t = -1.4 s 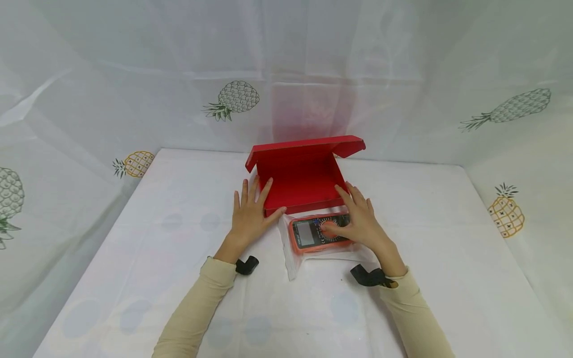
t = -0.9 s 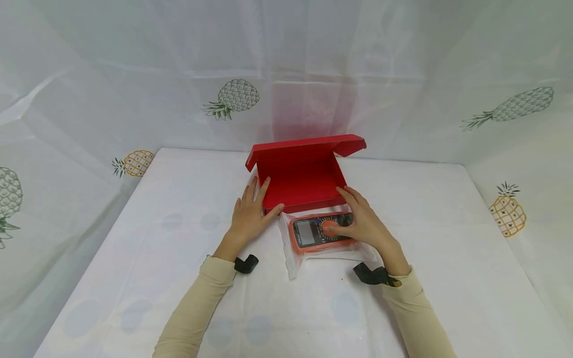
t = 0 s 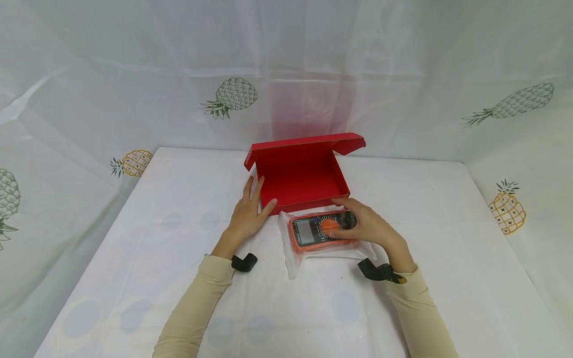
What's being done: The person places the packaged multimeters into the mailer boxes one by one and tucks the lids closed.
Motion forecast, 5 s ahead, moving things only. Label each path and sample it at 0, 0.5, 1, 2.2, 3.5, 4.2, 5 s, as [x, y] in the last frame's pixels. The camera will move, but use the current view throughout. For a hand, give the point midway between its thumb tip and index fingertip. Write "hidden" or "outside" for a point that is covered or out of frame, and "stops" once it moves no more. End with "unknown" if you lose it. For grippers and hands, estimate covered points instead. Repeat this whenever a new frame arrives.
right hand: [334, 220] [332, 227] [326, 232] [325, 234] [325, 236] [329, 234] [335, 227]

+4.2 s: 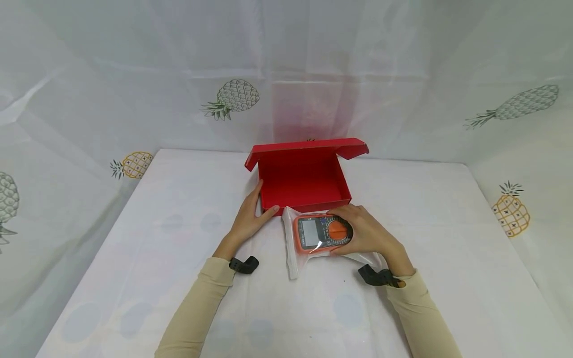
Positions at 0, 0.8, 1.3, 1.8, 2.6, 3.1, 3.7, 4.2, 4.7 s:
orange multimeter in clear plastic bag: [328, 234] [333, 226] [331, 224] [331, 223] [324, 219] [323, 218] [318, 213] [317, 211] [316, 208]
right hand: [331, 236] [338, 230] [336, 228] [336, 227] [329, 223] [329, 221] [324, 216] [322, 214] [321, 212]

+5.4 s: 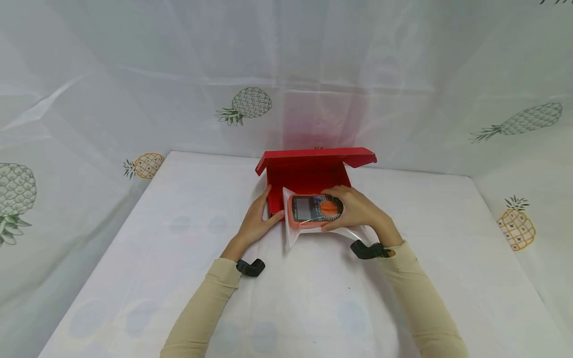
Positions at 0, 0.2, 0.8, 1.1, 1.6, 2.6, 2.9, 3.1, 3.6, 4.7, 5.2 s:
orange multimeter in clear plastic bag: [320, 210] [319, 209] [318, 204] [317, 203] [317, 197] [314, 193] [313, 192] [313, 191] [310, 190] stops
right hand: [324, 213] [323, 213] [322, 208] [321, 206] [320, 201] unknown

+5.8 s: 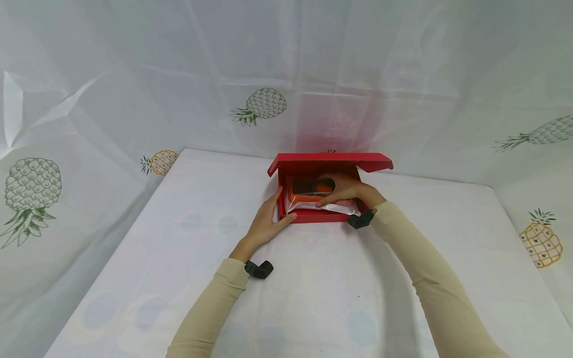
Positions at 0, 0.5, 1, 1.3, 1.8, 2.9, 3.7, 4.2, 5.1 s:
right hand: [318, 194] [316, 193] [317, 193] [316, 192] [316, 192] [322, 190] [329, 193] [342, 194] [398, 175]

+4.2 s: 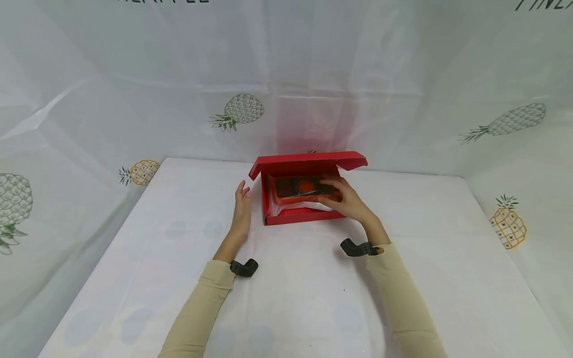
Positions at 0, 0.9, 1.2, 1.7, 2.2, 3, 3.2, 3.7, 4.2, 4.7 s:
left hand: [247, 187] [242, 169] [249, 164] [252, 162] [251, 157] [256, 157] [255, 156] [255, 155] [251, 157] [258, 164]
right hand: [322, 193] [373, 171] [374, 159] [367, 162] [361, 160] [360, 160] [356, 163] [358, 162] [371, 160] [365, 165]

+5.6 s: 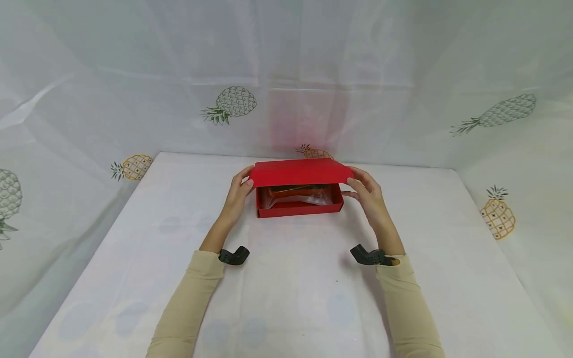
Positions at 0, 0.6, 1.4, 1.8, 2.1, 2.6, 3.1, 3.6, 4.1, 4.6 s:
left hand: [252, 173] [253, 191] [255, 206] [256, 211] [257, 212] [258, 214] [258, 216] [258, 219] stops
right hand: [351, 173] [349, 187] [348, 199] [346, 204] [346, 208] [345, 209] stops

